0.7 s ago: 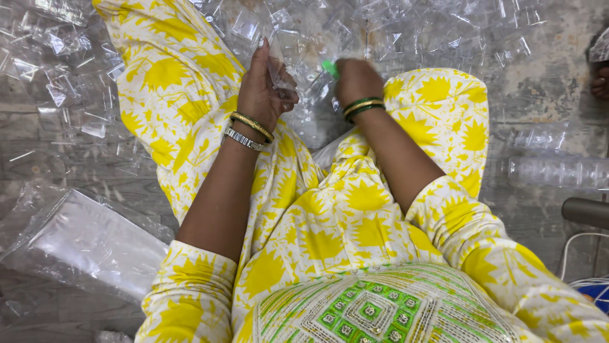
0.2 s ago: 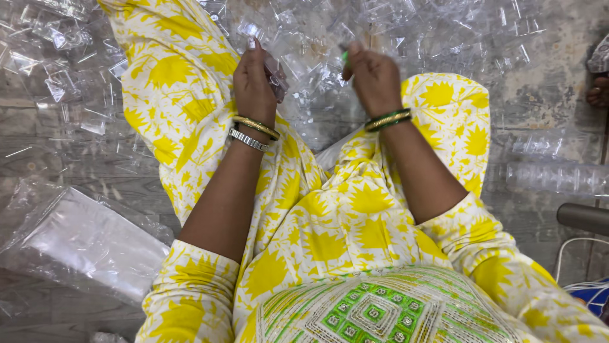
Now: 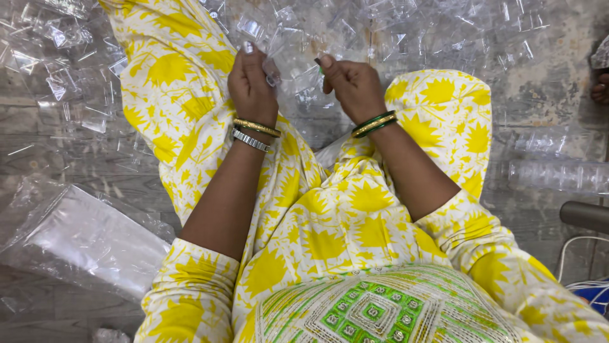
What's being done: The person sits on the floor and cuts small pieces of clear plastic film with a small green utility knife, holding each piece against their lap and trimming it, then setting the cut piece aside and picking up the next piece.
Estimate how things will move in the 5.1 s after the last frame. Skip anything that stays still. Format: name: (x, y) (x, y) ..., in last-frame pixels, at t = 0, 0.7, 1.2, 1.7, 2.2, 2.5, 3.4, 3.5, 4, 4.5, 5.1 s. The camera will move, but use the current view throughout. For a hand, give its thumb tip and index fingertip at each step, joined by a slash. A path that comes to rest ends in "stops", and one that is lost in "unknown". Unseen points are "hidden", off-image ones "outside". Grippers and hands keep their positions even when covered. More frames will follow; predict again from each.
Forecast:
small green utility knife: (323, 68) (345, 68) (318, 74) (325, 74) (332, 75) (317, 69) (397, 32) (402, 30) (359, 46) (364, 40) (298, 53)
small clear plastic piece: (270, 70) (292, 90) (269, 83) (263, 78) (279, 79) (277, 82) hidden hidden hidden hidden hidden
left hand: (249, 49)/(266, 65) (264, 44)/(284, 83) (242, 46)/(257, 62) (234, 46)/(253, 60) (264, 48)/(273, 63) (257, 48)/(268, 64) (261, 38)/(292, 58) (257, 41)/(285, 56) (257, 46)/(275, 58) (266, 52)/(272, 59) (272, 52)/(265, 56)
right hand: (325, 61)/(328, 92) (321, 70)/(323, 73) (323, 64)/(319, 90) (309, 78)/(310, 100) (318, 68)/(320, 93) (318, 66)/(315, 77) (383, 33)/(383, 31) (389, 35)/(390, 31) (362, 56)/(366, 34) (378, 52)/(370, 35) (301, 65)/(301, 33)

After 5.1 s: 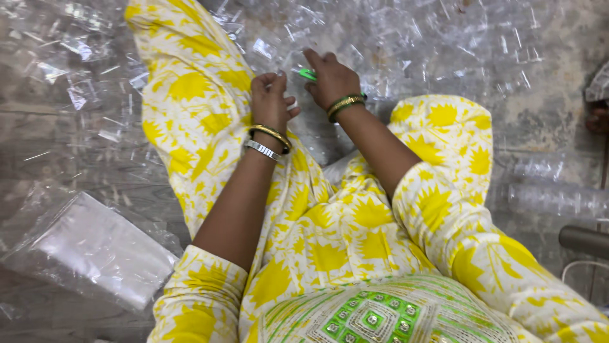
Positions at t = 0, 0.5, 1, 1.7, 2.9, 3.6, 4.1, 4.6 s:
small green utility knife: (307, 74) (342, 76) (329, 104) (367, 85) (319, 99) (338, 105) (347, 93) (324, 93)
small clear plastic piece: hidden hidden hidden (307, 100) (278, 93) (278, 92) (296, 107) (278, 96)
left hand: (283, 73)/(276, 75) (293, 66)/(288, 67) (290, 66)/(288, 76) (289, 67)/(323, 77) (257, 69)/(272, 81) (258, 65)/(267, 78) (295, 75)/(295, 92) (266, 71)/(268, 79)
right hand: (309, 86)/(311, 56) (324, 94)/(326, 84) (323, 128)/(322, 113) (340, 82)/(338, 82) (319, 98)/(323, 109) (340, 80)/(325, 116) (326, 88)/(330, 99) (326, 92)/(323, 104)

